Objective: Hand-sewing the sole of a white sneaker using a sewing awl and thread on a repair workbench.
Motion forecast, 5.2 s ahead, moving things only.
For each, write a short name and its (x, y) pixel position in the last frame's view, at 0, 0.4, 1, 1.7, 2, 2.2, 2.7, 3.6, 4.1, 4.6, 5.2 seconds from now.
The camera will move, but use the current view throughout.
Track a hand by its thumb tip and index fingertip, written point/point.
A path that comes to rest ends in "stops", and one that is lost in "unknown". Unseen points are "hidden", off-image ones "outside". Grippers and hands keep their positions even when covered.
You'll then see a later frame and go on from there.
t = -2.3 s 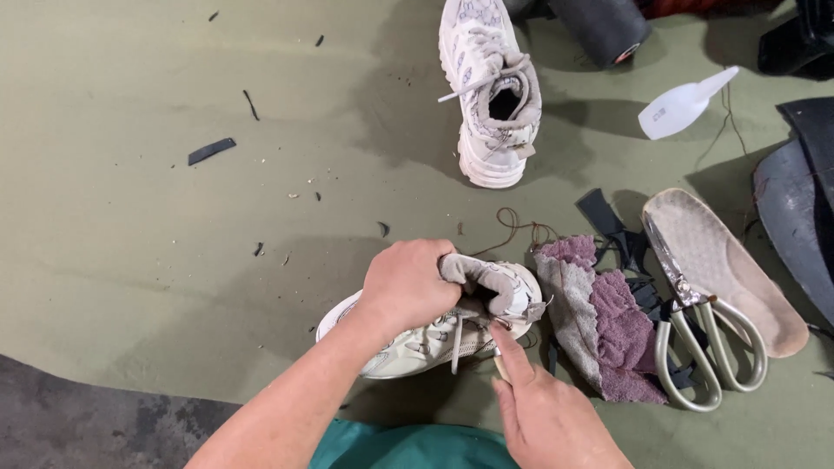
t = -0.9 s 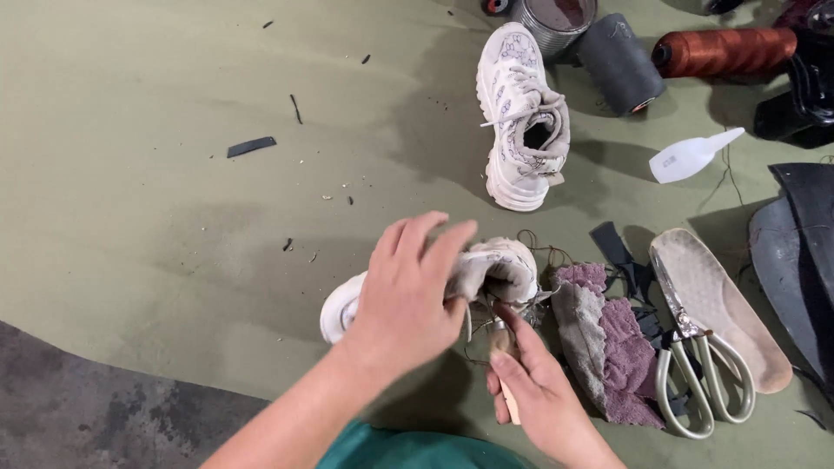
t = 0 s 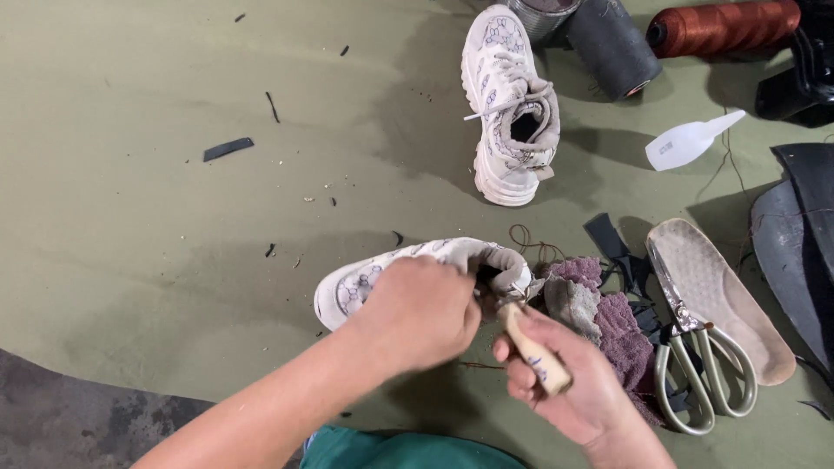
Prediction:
white patterned sneaker: (424, 276) (428, 284) (427, 294) (428, 294) (430, 295) (431, 295) (427, 287) (429, 289) (433, 288) (405, 279) (416, 287)
wooden-handled sewing awl: (524, 339) (512, 354) (504, 351) (502, 337) (509, 355) (509, 360) (550, 390) (520, 315) (537, 318) (542, 362) (510, 326)
brown sewing thread: (528, 245) (527, 242) (527, 242) (527, 242) (527, 242) (527, 242) (530, 229) (529, 225) (532, 233) stops
left hand: (474, 306)/(445, 310) (453, 255)/(481, 228) (448, 249)/(474, 251) (444, 266)/(449, 260) (445, 273)/(453, 264) (443, 263)/(450, 253) (453, 268)/(461, 229) (444, 287)/(438, 250) (449, 281)/(442, 244) (440, 291)/(430, 250) (433, 294)/(433, 258)
right hand: (523, 326)/(508, 323) (504, 345)/(489, 328) (497, 348)/(477, 317) (497, 353)/(501, 308) (503, 344)/(493, 309) (499, 383)/(481, 333) (542, 417)/(537, 354) (491, 304)/(497, 304) (515, 334)/(528, 304) (539, 379)/(539, 324) (511, 343)/(513, 320)

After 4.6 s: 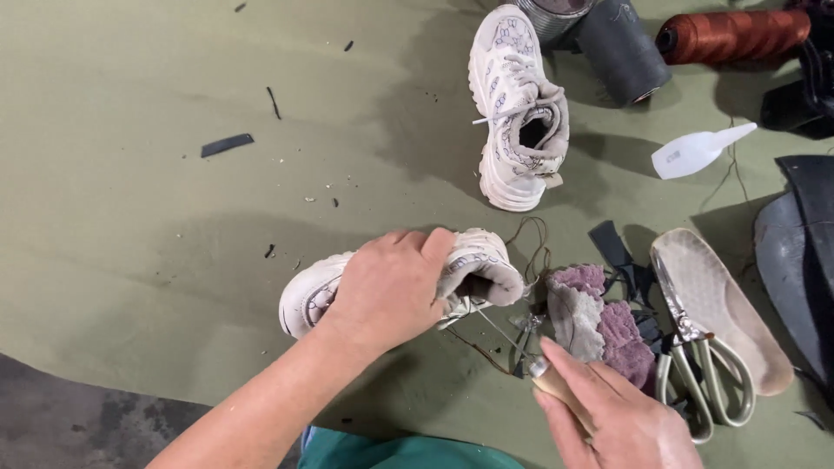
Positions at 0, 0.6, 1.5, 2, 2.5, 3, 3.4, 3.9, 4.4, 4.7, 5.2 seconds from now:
white patterned sneaker: (407, 287) (418, 295) (414, 296) (410, 316) (412, 315) stops
wooden-handled sewing awl: (545, 375) (513, 338) (504, 339) (504, 344) (508, 346) (513, 346) (512, 352) (507, 355) (513, 361) (515, 361) (512, 370)
brown sewing thread: (534, 241) (534, 241) (534, 241) (524, 232) (524, 232) (526, 230) (527, 229) (528, 225) stops
left hand: (441, 299)/(433, 257) (434, 302)/(435, 265) (436, 304)/(438, 259) (437, 309)/(445, 251) (414, 297)/(438, 284) (410, 303)/(429, 313) (415, 305)/(420, 315) (441, 310)/(432, 312) (418, 311)/(429, 313) (418, 304)/(431, 313) (424, 301)/(431, 305)
right hand: (542, 393)/(542, 336) (514, 355)/(516, 331) (502, 355)/(508, 333) (502, 360)/(504, 330) (507, 364)/(508, 333) (516, 363)/(514, 335) (511, 368)/(514, 341) (510, 369)/(507, 343) (517, 372)/(512, 346) (519, 373)/(517, 347) (516, 387)/(520, 357)

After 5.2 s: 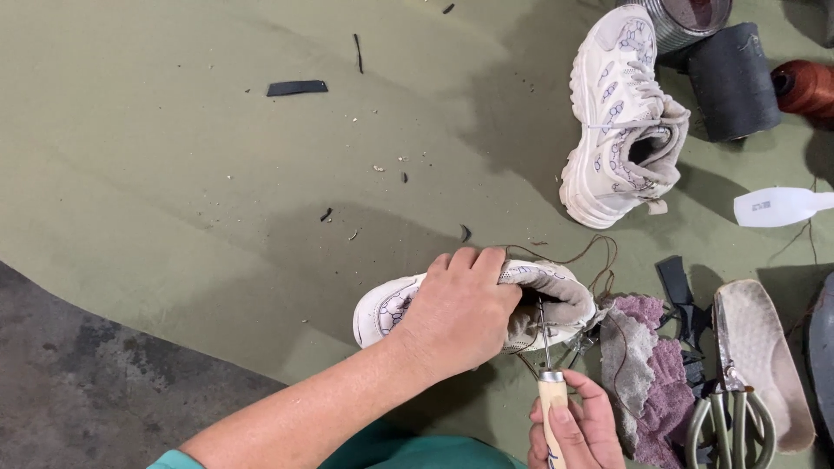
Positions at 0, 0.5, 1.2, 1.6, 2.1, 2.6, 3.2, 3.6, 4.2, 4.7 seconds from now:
wooden-handled sewing awl: (553, 388) (558, 376) (548, 380) (546, 378) (553, 376) (551, 366) (559, 368) stops
left hand: (487, 304)/(492, 309) (492, 298)/(497, 301) (513, 301)/(501, 302) (514, 298)/(502, 305) (514, 297)/(499, 305) (515, 297)/(500, 304) (515, 295)/(502, 296) stops
right hand: (557, 406)/(560, 375) (553, 396)/(566, 361) (552, 398)/(552, 365) (549, 395)/(547, 363) (547, 398)/(558, 361) (545, 388)/(562, 351) (558, 393)/(568, 353) (561, 389)/(570, 349) stops

